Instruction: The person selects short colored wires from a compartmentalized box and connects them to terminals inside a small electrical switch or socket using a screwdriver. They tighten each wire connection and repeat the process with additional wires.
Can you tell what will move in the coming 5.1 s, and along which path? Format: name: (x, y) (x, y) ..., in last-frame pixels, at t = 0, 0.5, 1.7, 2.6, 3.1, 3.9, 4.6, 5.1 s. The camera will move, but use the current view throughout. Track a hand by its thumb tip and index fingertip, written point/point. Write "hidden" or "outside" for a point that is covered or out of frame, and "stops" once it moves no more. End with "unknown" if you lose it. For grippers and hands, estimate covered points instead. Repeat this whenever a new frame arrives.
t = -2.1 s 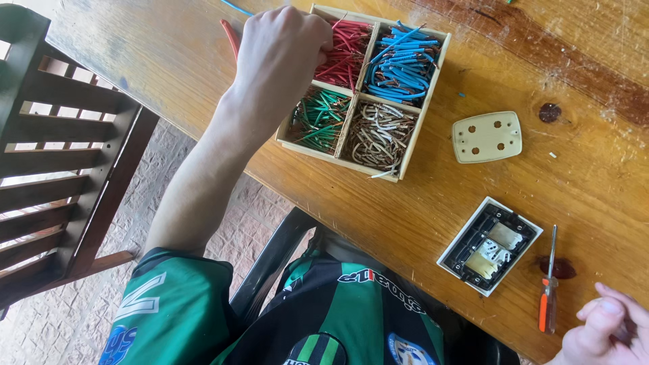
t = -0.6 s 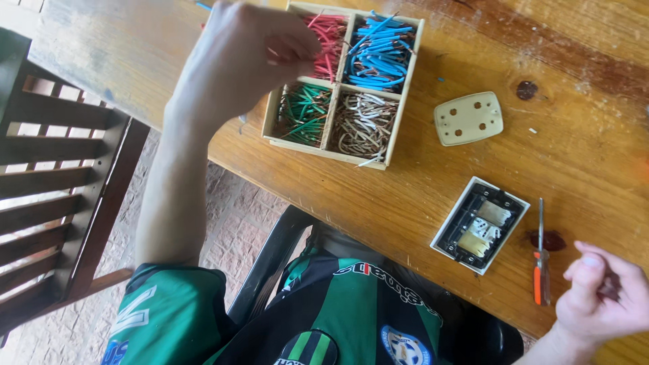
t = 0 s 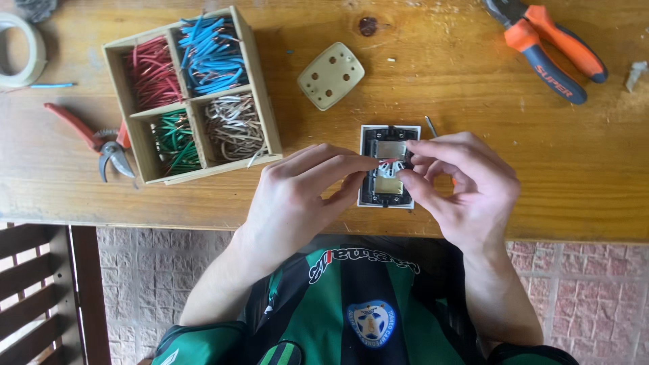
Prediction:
short red wire: (386, 160) (397, 168) (388, 181) (390, 161) (368, 161) (380, 156) hidden hidden
left hand: (361, 168)/(373, 164) (397, 178)/(395, 164) (387, 181)/(384, 175) (383, 174)/(388, 165) (368, 171)/(368, 155) (365, 147)/(370, 152) stops
right hand: (402, 173)/(414, 146) (404, 170)/(409, 169) (401, 176)/(401, 176) (410, 157)/(406, 165) (449, 164)/(473, 137) (443, 206)/(440, 204) (456, 208)/(464, 205) (452, 208)/(460, 202)

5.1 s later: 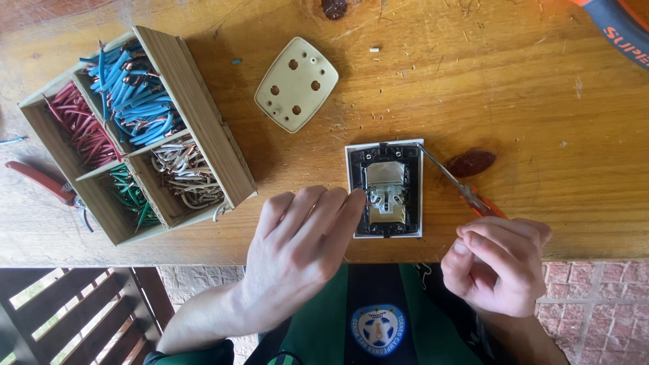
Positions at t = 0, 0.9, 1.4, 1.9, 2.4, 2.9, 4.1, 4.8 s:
left hand: (342, 195)/(350, 199) (353, 199)/(357, 199) (352, 201)/(353, 209) (367, 194)/(360, 213) (375, 204)/(358, 230) (375, 203)/(359, 230) (382, 191)/(376, 213) (391, 200)/(376, 217)
right hand: (465, 238)/(474, 238) (461, 234)/(461, 229) (459, 235)/(456, 228) (457, 236)/(459, 227) (459, 234)/(461, 229) (449, 234)/(452, 225) (371, 229)/(399, 190) (370, 234)/(398, 190)

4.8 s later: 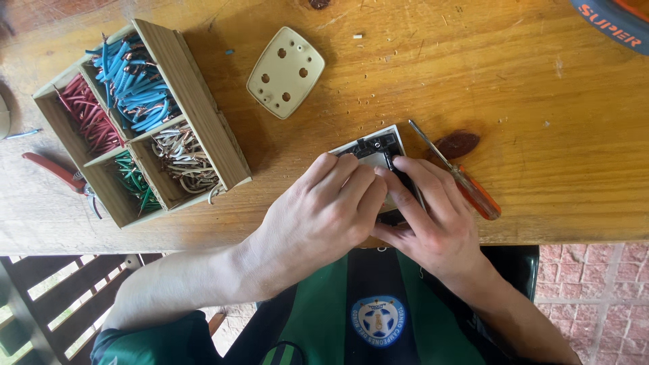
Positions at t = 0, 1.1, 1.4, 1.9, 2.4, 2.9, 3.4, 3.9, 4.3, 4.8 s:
black and white electrical socket: (377, 176) (371, 178) (370, 186) (366, 184) (369, 181) (369, 181) stops
orange-handled screwdriver: (456, 172) (456, 172) (484, 183) (453, 222) (446, 220) (446, 218) (447, 223) (445, 225) (440, 229) (445, 225)
left hand: (372, 178)/(359, 195) (377, 228)/(341, 144) (369, 194)/(373, 175) (373, 199)/(368, 184) (373, 197)/(370, 182) stops
right hand: (356, 215)/(383, 172) (437, 182)/(464, 146) (482, 194)/(490, 177) (460, 228)/(451, 211) (444, 231)/(444, 208) (443, 228)/(452, 209) (439, 230)/(462, 220) (437, 236)/(456, 219) (437, 242)/(451, 224) (436, 238)/(456, 209)

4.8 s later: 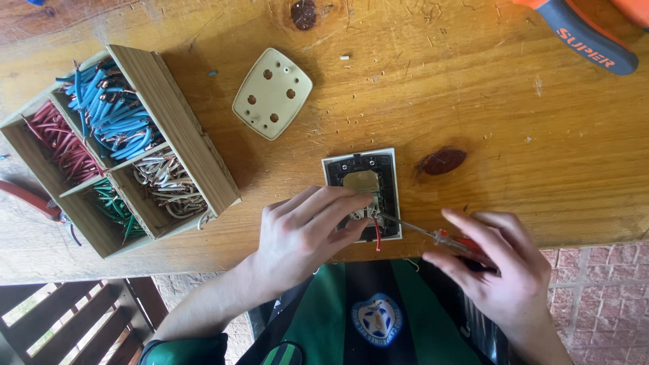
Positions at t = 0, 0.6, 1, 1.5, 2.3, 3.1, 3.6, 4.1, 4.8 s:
short red wire: (377, 234) (377, 235) (377, 234) (376, 234) (374, 232) (361, 230) (365, 229) (373, 225) (371, 223)
right hand: (432, 250)/(450, 221) (446, 245)/(452, 234) (438, 243)/(459, 235) (431, 257)/(454, 236) (424, 253)/(440, 235) (430, 253)/(450, 243) (435, 250)/(439, 246) (430, 242)/(444, 229) (423, 248)/(442, 234)

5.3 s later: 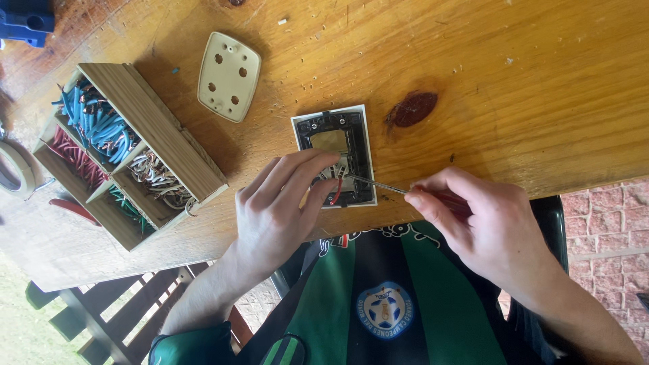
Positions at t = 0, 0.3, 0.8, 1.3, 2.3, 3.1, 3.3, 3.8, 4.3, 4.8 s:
right hand: (411, 206)/(418, 199) (411, 206)/(422, 192) (411, 209)/(420, 195) (415, 207)/(417, 188) (407, 213)/(416, 197) (399, 208)/(419, 190) (398, 210)/(416, 197) (402, 211)/(410, 209) (397, 201)/(414, 190) (397, 207)/(406, 202)

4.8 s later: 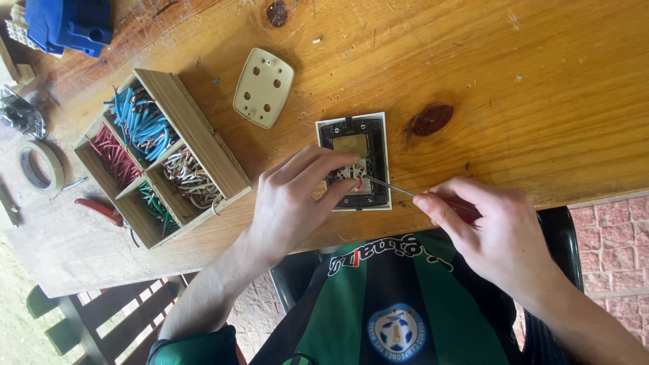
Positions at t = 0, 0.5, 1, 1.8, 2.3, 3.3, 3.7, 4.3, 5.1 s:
orange-handled screwdriver: (423, 198) (426, 203) (427, 200) (428, 197) (429, 196) (477, 184) (504, 129) (498, 125) (498, 125)
short red wire: (358, 185) (358, 185) (359, 182) (360, 180) (359, 180) (358, 182) (355, 193) (354, 204) (339, 182)
left hand: (359, 177)/(352, 163) (359, 177)/(352, 162) (358, 178)/(351, 163) (359, 179)/(354, 165) (357, 177)/(353, 162) (348, 173)/(347, 143) (340, 189)/(325, 135) (391, 207)/(327, 154) (349, 209)/(313, 149)
right hand: (418, 209)/(426, 207) (420, 212)/(426, 189) (420, 214)/(429, 185) (425, 205)/(444, 200) (426, 207)/(437, 195) (470, 199)/(484, 183) (496, 131)/(514, 117) (489, 122)/(514, 104) (490, 134)/(511, 108)

